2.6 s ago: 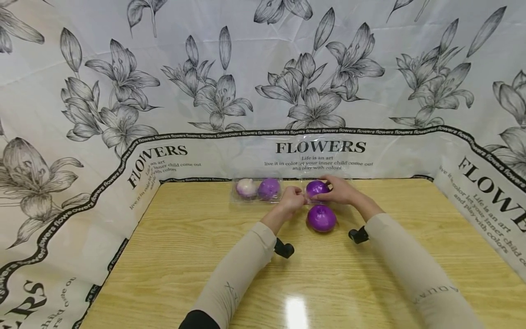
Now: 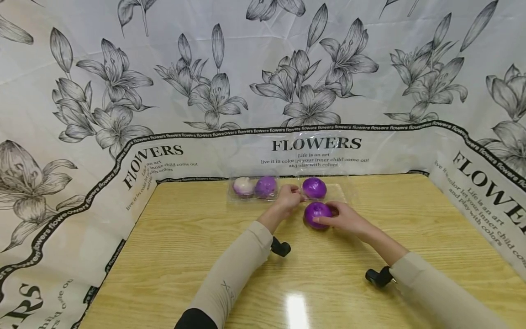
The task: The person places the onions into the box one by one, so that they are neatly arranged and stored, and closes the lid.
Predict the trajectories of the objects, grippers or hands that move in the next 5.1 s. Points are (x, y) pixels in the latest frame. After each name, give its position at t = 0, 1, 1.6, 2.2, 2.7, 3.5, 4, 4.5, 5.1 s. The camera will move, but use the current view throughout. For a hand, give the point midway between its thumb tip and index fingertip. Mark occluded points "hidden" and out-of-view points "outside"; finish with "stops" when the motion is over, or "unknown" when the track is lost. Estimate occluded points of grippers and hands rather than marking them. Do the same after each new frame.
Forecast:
large purple onion: (318, 216) (327, 214) (336, 204) (344, 190) (346, 184) (339, 182) (336, 184) stops
right hand: (326, 211) (335, 210) (344, 200) (351, 185) (352, 182) (346, 180) (342, 185) (345, 181) (355, 155)

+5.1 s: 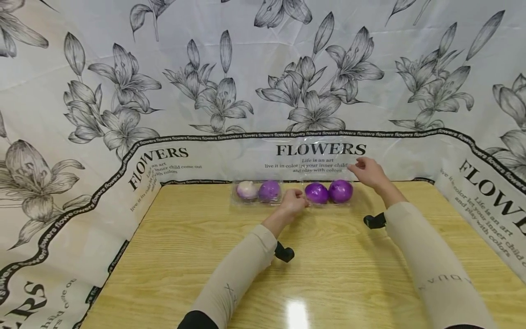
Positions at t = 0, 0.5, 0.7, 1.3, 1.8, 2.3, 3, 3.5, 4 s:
clear plastic box with hinged lid: (326, 174) (326, 174) (327, 174) (328, 176) (329, 180) (330, 187) (330, 190) stops
right hand: (360, 161) (357, 152) (356, 151) (364, 151) (367, 160) (371, 170) (367, 183) (364, 189) (366, 195)

